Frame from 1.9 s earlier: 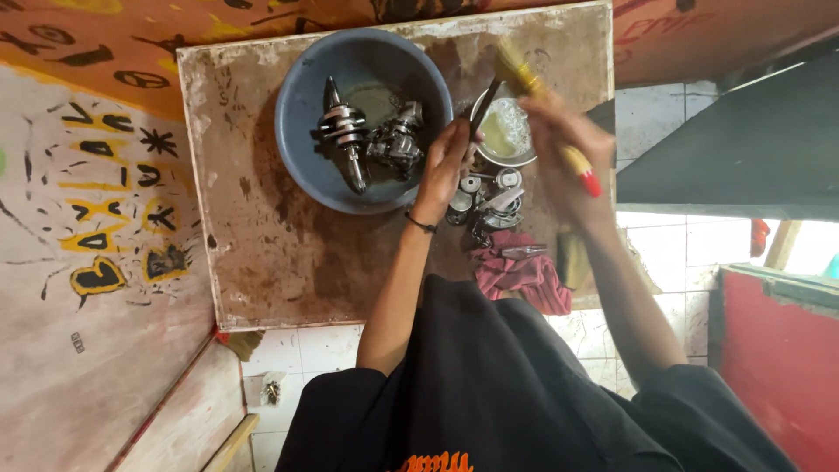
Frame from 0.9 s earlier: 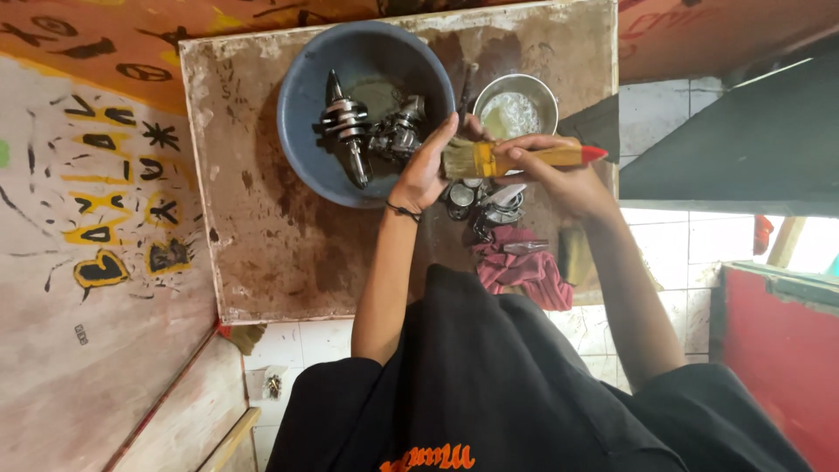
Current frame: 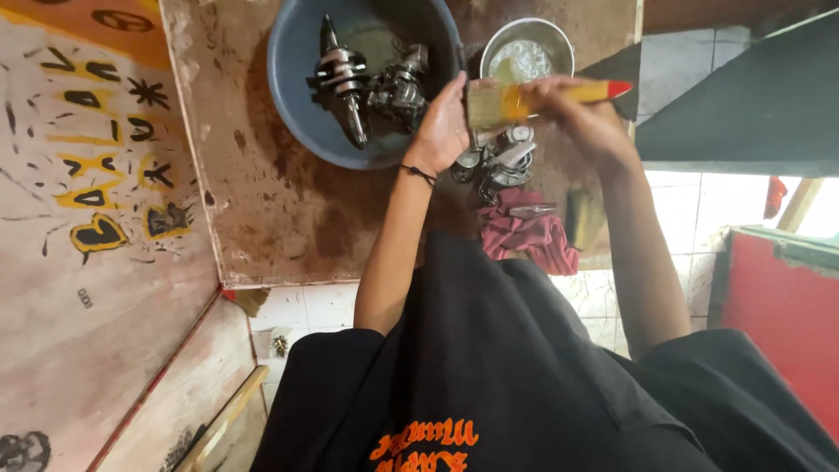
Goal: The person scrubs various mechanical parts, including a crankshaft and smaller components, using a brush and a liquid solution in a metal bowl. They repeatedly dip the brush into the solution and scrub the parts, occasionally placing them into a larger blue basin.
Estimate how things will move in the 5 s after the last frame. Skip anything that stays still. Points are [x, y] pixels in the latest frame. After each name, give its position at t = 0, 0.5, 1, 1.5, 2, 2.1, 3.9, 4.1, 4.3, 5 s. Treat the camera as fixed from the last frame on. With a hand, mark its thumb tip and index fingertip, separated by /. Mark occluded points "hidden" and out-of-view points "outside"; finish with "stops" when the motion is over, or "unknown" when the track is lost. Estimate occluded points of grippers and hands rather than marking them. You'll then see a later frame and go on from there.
yellow paintbrush with red tip: [544, 98] [601, 132] [584, 152] [578, 157] [625, 165] [636, 177] [573, 211] [573, 213] [568, 218] [626, 67]
maroon rag: [527, 233] [527, 233] [527, 233] [527, 233] [538, 224] [537, 224] [609, 19] [600, 18] [579, 1] [579, 1]
olive green scouring pad: [585, 218] [585, 218] [585, 218] [585, 218] [585, 218] [585, 218] [589, 194] [583, 197] [578, 204] [626, 41]
thin dark metal rod: [464, 81] [475, 116] [461, 118] stops
slim silver metal tool: [531, 211] [531, 211] [531, 211] [531, 211] hidden hidden hidden outside outside hidden
left hand: [458, 72]/[497, 77] [481, 151]/[480, 133] [436, 161]/[439, 155] [399, 88]/[388, 75] [539, 204]/[544, 185] [541, 212]/[545, 193] outside outside outside [460, 120]/[458, 111]
right hand: [549, 89]/[540, 88] [613, 123]/[599, 119] [593, 144]/[584, 141] [586, 148]/[579, 146] [633, 157]/[623, 154] [642, 166]/[633, 161] [576, 202]/[587, 194] [576, 204]/[580, 202] [570, 203]/[587, 195] [630, 47]/[633, 49]

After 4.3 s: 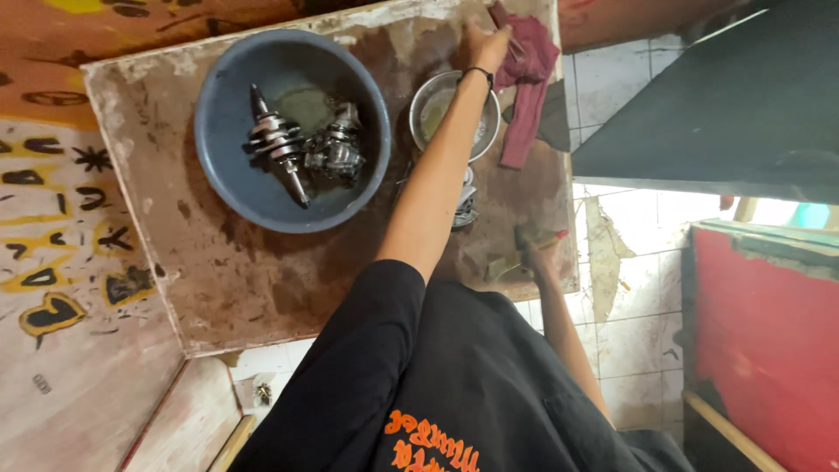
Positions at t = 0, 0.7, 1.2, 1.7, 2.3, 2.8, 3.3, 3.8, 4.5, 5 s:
yellow paintbrush with red tip: [527, 253] [550, 120] [501, 144] [443, 143] [448, 137] [441, 142] [421, 204] [392, 271] [391, 271] [408, 254]
steel crankshaft: [275, 140] [275, 140] [275, 140] [265, 123] [261, 144] [242, 174] [356, 275] [367, 263] [344, 262] [359, 242]
olive green scouring pad: [534, 239] [527, 110] [382, 151] stops
left hand: [509, 28]/[481, 20] [393, 194]/[392, 184] [289, 221]/[285, 212] [290, 161]/[290, 160] [286, 165]/[281, 170] [268, 212]/[274, 217] [354, 309]/[350, 316] [364, 285]/[358, 290] [346, 282]/[344, 281] [360, 251]/[358, 252]
right hand: [526, 239]/[542, 228] [550, 102]/[554, 103] [516, 129]/[503, 134] [454, 132]/[445, 137] [455, 132]/[451, 130] [449, 138]/[445, 133] [443, 214]/[436, 196] [397, 279]/[392, 264] [395, 279]/[385, 267] [408, 258]/[404, 249]

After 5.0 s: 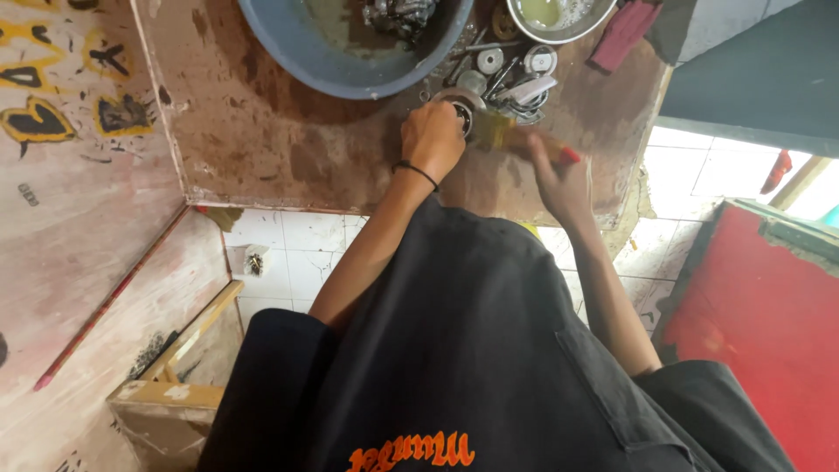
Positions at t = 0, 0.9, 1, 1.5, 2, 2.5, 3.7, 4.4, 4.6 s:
yellow paintbrush with red tip: [524, 139] [528, 149] [532, 142] [545, 97] [542, 99] [527, 119] [529, 100] [520, 147] [519, 125]
steel crankshaft: [456, 115] [469, 92] [465, 97] [465, 99] [471, 101] [460, 108] [455, 106] [460, 103] [463, 103]
left hand: [455, 127]/[451, 128] [479, 98]/[472, 89] [472, 99]/[467, 90] [469, 104]/[468, 93] [481, 122]/[484, 109] [480, 121]/[482, 108] [464, 110]/[464, 100] stops
right hand: [526, 143]/[519, 133] [540, 142]/[528, 135] [544, 139]/[537, 133] [552, 112]/[537, 103] [549, 110]/[540, 105] [539, 127]/[533, 117] [543, 112]/[530, 102] [524, 140]/[520, 137] [527, 129]/[518, 121]

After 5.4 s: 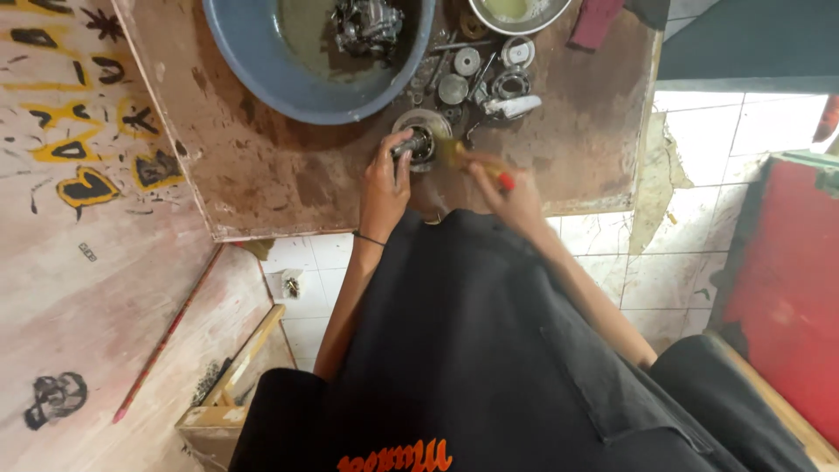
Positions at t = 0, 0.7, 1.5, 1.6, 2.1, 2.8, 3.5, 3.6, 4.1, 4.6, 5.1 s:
yellow paintbrush with red tip: [473, 163] [503, 151] [492, 136] [481, 142] [484, 173] [470, 136] [486, 147] [485, 153] [492, 154] [485, 160] [482, 159]
steel crankshaft: [421, 139] [428, 146] [419, 144] [415, 140] [408, 138] [402, 139] [404, 141] [408, 142] [404, 141] [410, 138] [413, 137]
left hand: [408, 153]/[405, 135] [429, 183]/[439, 159] [440, 185]/[450, 164] [437, 178]/[445, 159] [428, 164]/[429, 138] [418, 153]/[412, 127] [427, 152]/[417, 116] [426, 152]/[416, 116] [418, 153]/[413, 115] [416, 146]/[423, 113] [425, 148]/[425, 121]
right hand: [478, 168]/[474, 156] [509, 163]/[496, 157] [494, 154]/[488, 146] [493, 155]/[492, 148] [485, 169]/[486, 162] [475, 141]/[477, 136] [500, 142]/[486, 143] [498, 144]/[486, 145] [505, 146]/[490, 149] [501, 151]/[488, 153] [495, 152]/[482, 154]

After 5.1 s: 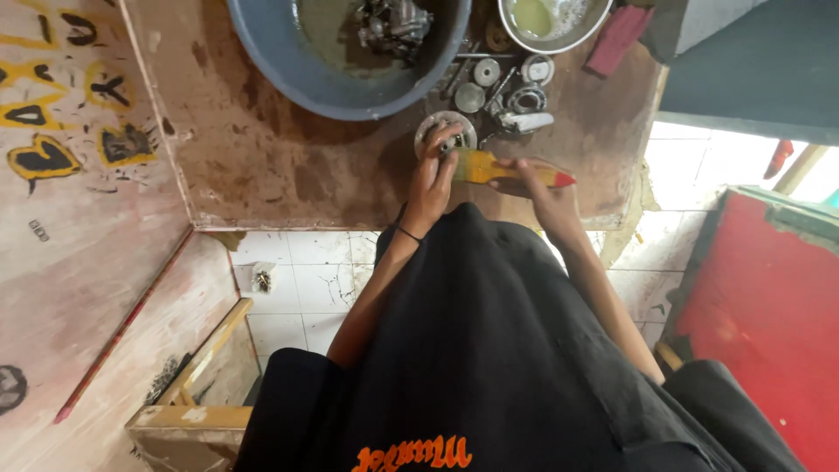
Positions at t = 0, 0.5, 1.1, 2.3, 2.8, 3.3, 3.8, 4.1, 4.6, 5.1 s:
yellow paintbrush with red tip: [511, 170] [517, 166] [524, 150] [499, 157] [509, 184] [506, 167] [520, 141] [523, 156] [522, 136] [521, 165]
steel crankshaft: [444, 140] [450, 144] [451, 140] [431, 155] [436, 153] [432, 154] [439, 158] [441, 156] [446, 164] [442, 158]
left hand: [455, 152]/[459, 126] [468, 159]/[472, 135] [466, 146]/[461, 132] [444, 151]/[442, 166] [428, 137]/[434, 157] [413, 127]/[420, 158] [441, 140]/[429, 167] [436, 137]/[428, 164] [433, 144]/[431, 185] [418, 128]/[424, 168]
right hand: [527, 165]/[510, 164] [515, 174]/[513, 166] [541, 154]/[527, 154] [517, 156]/[509, 153] [521, 171]/[510, 171] [517, 164]/[505, 162] [535, 143]/[521, 142] [532, 151]/[517, 154] [539, 135]/[525, 135] [534, 147]/[519, 148]

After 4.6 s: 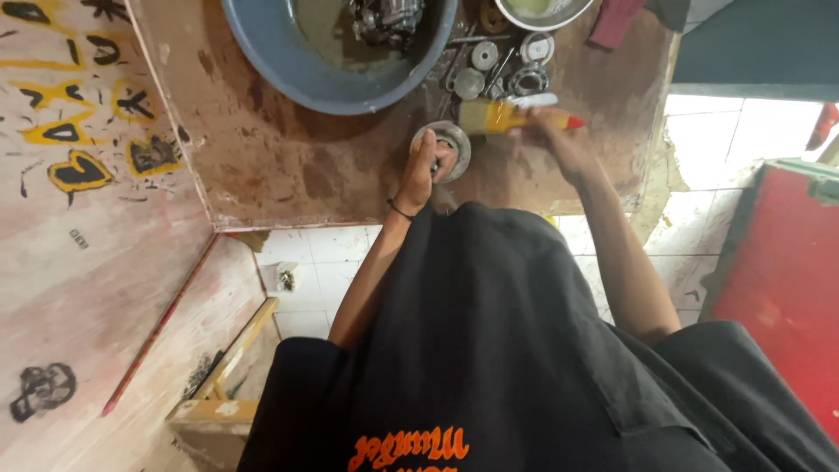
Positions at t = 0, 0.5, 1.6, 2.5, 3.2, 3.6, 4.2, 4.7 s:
yellow paintbrush with red tip: [520, 119] [520, 149] [519, 105] [505, 126] [507, 132] [506, 119] outside outside
left hand: [425, 132]/[428, 174] [408, 118]/[419, 158] [389, 111]/[394, 153] [409, 111]/[408, 151] [412, 113]/[408, 153] [408, 116]/[404, 154] [452, 143]/[444, 172] [459, 143]/[441, 173]
right hand: [537, 117]/[524, 118] [531, 129]/[518, 131] [534, 113]/[517, 116] [520, 122]/[503, 124] [515, 134]/[500, 138] [523, 122]/[504, 124] outside outside

